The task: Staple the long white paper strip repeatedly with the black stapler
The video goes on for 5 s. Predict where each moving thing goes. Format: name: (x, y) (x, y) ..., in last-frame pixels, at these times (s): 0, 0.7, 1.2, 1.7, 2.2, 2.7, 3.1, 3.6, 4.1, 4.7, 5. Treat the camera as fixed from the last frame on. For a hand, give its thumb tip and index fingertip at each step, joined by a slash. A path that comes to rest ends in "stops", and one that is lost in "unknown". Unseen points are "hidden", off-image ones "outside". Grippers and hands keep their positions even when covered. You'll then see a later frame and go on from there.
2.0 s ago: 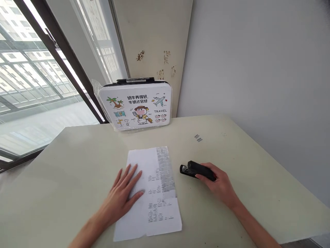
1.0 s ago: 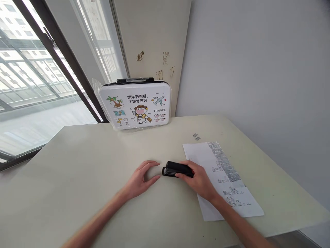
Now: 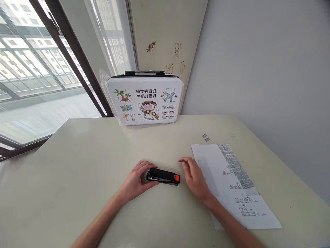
black stapler: (163, 176) (163, 175) (163, 178) (171, 173) (174, 169) (175, 152) (148, 140) stops
strip of staples: hidden (140, 173) hidden hidden hidden hidden (132, 172) (138, 178) (214, 140) stops
left hand: (158, 181)/(158, 169) (149, 178)/(149, 172) (139, 156)/(151, 161) (141, 165)/(144, 165) (158, 182)/(161, 169) (140, 162)/(142, 162) (131, 159)/(136, 157) (136, 160)/(148, 157) (138, 160)/(144, 160) (123, 169)/(117, 176) (115, 167)/(106, 176)
right hand: (184, 164)/(179, 163) (172, 176)/(168, 171) (178, 182)/(164, 181) (184, 178)/(176, 173) (176, 174)/(176, 166) (176, 156)/(178, 150) (150, 142)/(151, 136) (134, 185)/(129, 179) (207, 137)/(209, 135) (239, 151)/(238, 148) (248, 166)/(244, 158)

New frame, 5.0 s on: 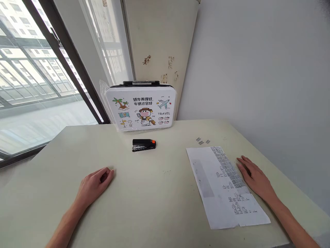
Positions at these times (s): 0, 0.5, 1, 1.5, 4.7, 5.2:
long white printed paper: (223, 185) (216, 190) (147, 204) (146, 198) stops
left hand: (114, 173)/(104, 182) (115, 172)/(106, 182) (125, 184)/(120, 175) (123, 181)/(121, 177) (93, 208)/(92, 218) (150, 193)/(151, 169)
right hand: (240, 168)/(237, 160) (215, 184)/(211, 167) (183, 176)/(183, 160) (181, 140)/(181, 137) (187, 175)/(183, 167) (187, 172)/(183, 167)

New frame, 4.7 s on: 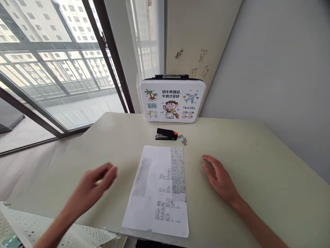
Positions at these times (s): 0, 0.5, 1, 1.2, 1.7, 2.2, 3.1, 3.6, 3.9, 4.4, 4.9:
black stapler: (167, 134) (167, 134) (164, 133) (169, 134) (204, 166) (206, 166) (214, 166) (212, 165) stops
strip of staples: (185, 139) (185, 139) (185, 139) (185, 139) (185, 139) (185, 139) (185, 139) (183, 138) (183, 137) (186, 153) (189, 163)
left hand: (126, 168)/(124, 176) (167, 173)/(171, 152) (166, 167)/(171, 153) (165, 168)/(169, 153) (191, 173)/(191, 162) (197, 167)/(192, 165) (189, 155)/(186, 151) (187, 138)/(184, 140) (185, 138)/(185, 138) (189, 151)/(189, 150) (192, 163)/(193, 161)
right hand: (205, 165)/(202, 158) (206, 162)/(202, 157) (165, 133)/(166, 129) (170, 136)/(172, 133) (205, 168)/(202, 163) (221, 159)/(210, 158) (217, 169)/(216, 164) (226, 156)/(217, 158) (224, 157)/(217, 158) (223, 157)/(216, 159) (222, 158)/(216, 160)

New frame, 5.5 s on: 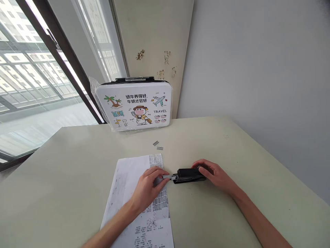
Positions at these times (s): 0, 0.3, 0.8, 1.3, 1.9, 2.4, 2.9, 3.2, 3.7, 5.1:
black stapler: (190, 176) (190, 176) (190, 176) (190, 174) (191, 176) (189, 184) (194, 190) (198, 191) (187, 193) (185, 195)
long white printed paper: (139, 202) (139, 202) (139, 202) (139, 202) (139, 202) (143, 208) (148, 214) (160, 208) (164, 201) (164, 201)
left hand: (169, 178)/(170, 175) (169, 180)/(170, 177) (169, 186)/(170, 176) (181, 182)/(175, 174) (184, 185)/(174, 172) unknown
right hand: (198, 167)/(193, 169) (198, 167)/(193, 169) (197, 168)/(193, 170) (201, 161)/(189, 165) (199, 163)/(189, 166) (190, 187)/(187, 181) (193, 194)/(190, 188) (197, 197)/(193, 189) (172, 174)/(170, 168) (172, 177)/(171, 170)

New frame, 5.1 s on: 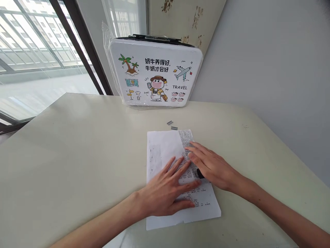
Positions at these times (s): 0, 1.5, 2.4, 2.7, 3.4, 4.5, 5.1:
black stapler: (201, 173) hidden (199, 175) (199, 175) (214, 170) (225, 148) (255, 133)
long white printed paper: (178, 176) (178, 176) (178, 176) (178, 176) (178, 176) (163, 177) (224, 179)
left hand: (194, 206)/(202, 182) (196, 211)/(203, 185) (197, 210)/(204, 184) (196, 210)/(203, 184) (198, 206)/(206, 181) (143, 183)/(151, 162) (204, 188)/(206, 166)

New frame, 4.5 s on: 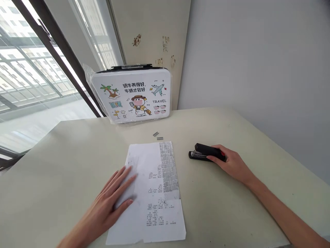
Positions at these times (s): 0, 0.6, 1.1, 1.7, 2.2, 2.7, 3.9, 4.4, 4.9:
black stapler: (207, 153) (228, 135) (217, 135) (166, 158) (165, 158) (159, 163) (166, 153) (149, 144) (149, 143)
long white printed paper: (150, 191) (206, 184) (237, 174) (230, 168) stops
strip of staples: hidden hidden hidden hidden (144, 161) hidden (135, 162) (137, 162) (154, 159)
left hand: (130, 200)/(136, 177) (189, 197)/(189, 173) (206, 174)/(206, 163) (142, 151)/(140, 159) (124, 143)/(127, 148) (136, 149)/(146, 150) (145, 156)/(148, 152) (135, 149)/(145, 150) (141, 151)/(157, 155)
right hand: (208, 155)/(209, 151) (229, 136)/(230, 135) (218, 137)/(218, 134) (172, 153)/(167, 153) (173, 154)/(169, 153) (172, 167)/(162, 167) (169, 157)/(170, 152) (153, 148)/(151, 140) (154, 160)/(152, 152)

